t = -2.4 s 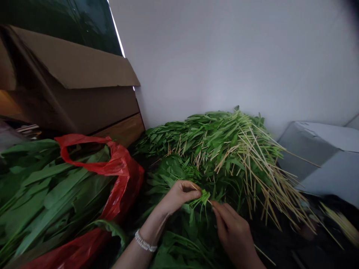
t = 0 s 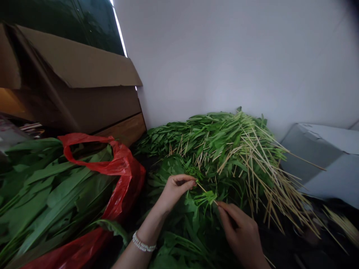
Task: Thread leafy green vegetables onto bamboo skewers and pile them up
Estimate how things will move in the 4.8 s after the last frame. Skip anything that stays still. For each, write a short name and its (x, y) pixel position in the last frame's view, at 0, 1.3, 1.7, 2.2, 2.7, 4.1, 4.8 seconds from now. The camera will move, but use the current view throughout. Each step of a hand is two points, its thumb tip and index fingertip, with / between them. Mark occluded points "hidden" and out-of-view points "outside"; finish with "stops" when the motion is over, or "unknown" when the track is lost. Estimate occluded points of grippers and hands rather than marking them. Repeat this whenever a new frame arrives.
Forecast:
left hand: (197, 182)/(196, 180) (198, 186)/(197, 185) (202, 191)/(201, 192) (202, 199)/(200, 190) (193, 180)/(195, 177) (195, 182)/(196, 180) (196, 183)/(197, 182)

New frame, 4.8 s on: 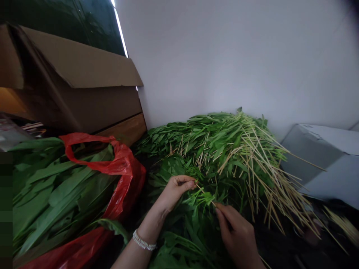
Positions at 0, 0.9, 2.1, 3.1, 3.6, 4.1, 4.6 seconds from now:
bamboo skewer with leafy greens: (211, 201) (210, 201) (210, 201) (203, 190) (198, 168) (228, 99) (234, 116)
left hand: (196, 183)/(197, 182) (200, 186)/(200, 188) (199, 189)/(196, 188) (205, 195)/(204, 191) (200, 194)/(197, 183) (204, 200)/(205, 193) (191, 175)/(192, 177)
right hand: (221, 213)/(213, 207) (220, 213)/(212, 207) (219, 214)/(212, 207) (222, 211)/(215, 205) (243, 197)/(235, 192) (268, 122)/(261, 113) (272, 143)/(263, 138)

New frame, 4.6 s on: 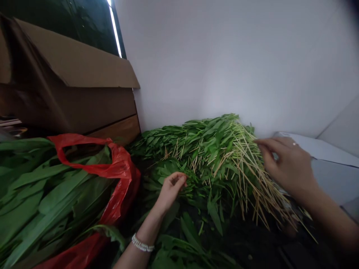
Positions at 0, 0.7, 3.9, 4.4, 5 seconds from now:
left hand: (189, 177)/(189, 179) (186, 192)/(187, 194) (185, 180)/(187, 180) (186, 181)/(188, 180) (184, 178)/(186, 181)
right hand: (260, 149)/(253, 144) (224, 225)/(220, 231) unknown

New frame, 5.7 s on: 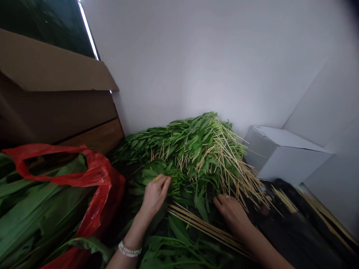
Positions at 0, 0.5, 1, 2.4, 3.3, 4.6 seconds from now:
leafy green stalk: (202, 205) (203, 198) hidden hidden hidden hidden
bamboo skewer with leafy greens: hidden hidden hidden (196, 190) (191, 193) (192, 197)
left hand: (170, 179)/(172, 183) (170, 179)/(173, 182) (163, 174)/(167, 175) (173, 183)/(174, 182) (173, 180)/(172, 176) (177, 182)/(175, 182)
right hand: (224, 203)/(216, 202) (231, 200)/(223, 194) outside (203, 196)/(198, 195) (203, 204)/(194, 194) (200, 207)/(192, 199)

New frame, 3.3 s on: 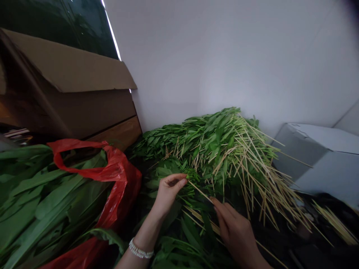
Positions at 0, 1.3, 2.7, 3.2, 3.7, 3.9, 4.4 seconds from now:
left hand: (187, 181)/(186, 177) (191, 184)/(189, 183) (189, 184)/(190, 182) (187, 181)/(187, 179) (187, 181)/(187, 180) (187, 181)/(188, 180) (190, 185)/(190, 184)
right hand: (221, 212)/(211, 199) (217, 215)/(207, 203) (216, 216)/(209, 207) (218, 213)/(210, 203) stops

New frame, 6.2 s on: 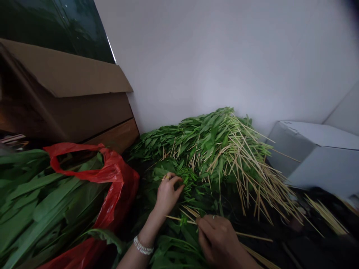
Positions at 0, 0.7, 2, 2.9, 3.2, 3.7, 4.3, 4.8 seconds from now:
bamboo skewer with leafy greens: (192, 222) (201, 202) (195, 214) (203, 198) (202, 200) (201, 202) (193, 213) (192, 218)
left hand: (183, 184)/(183, 183) (183, 179)/(182, 177) (192, 192)/(192, 188) (187, 182)/(191, 183) (187, 187)/(189, 192) (185, 189)/(184, 186) (180, 209)/(187, 200) (194, 202)/(194, 196)
right hand: (204, 227)/(198, 231) (210, 212)/(203, 208) (207, 221)/(201, 224) (214, 210)/(207, 204) (213, 212)/(206, 206) (211, 213)/(203, 208) (208, 222)/(204, 228) (205, 225)/(198, 222)

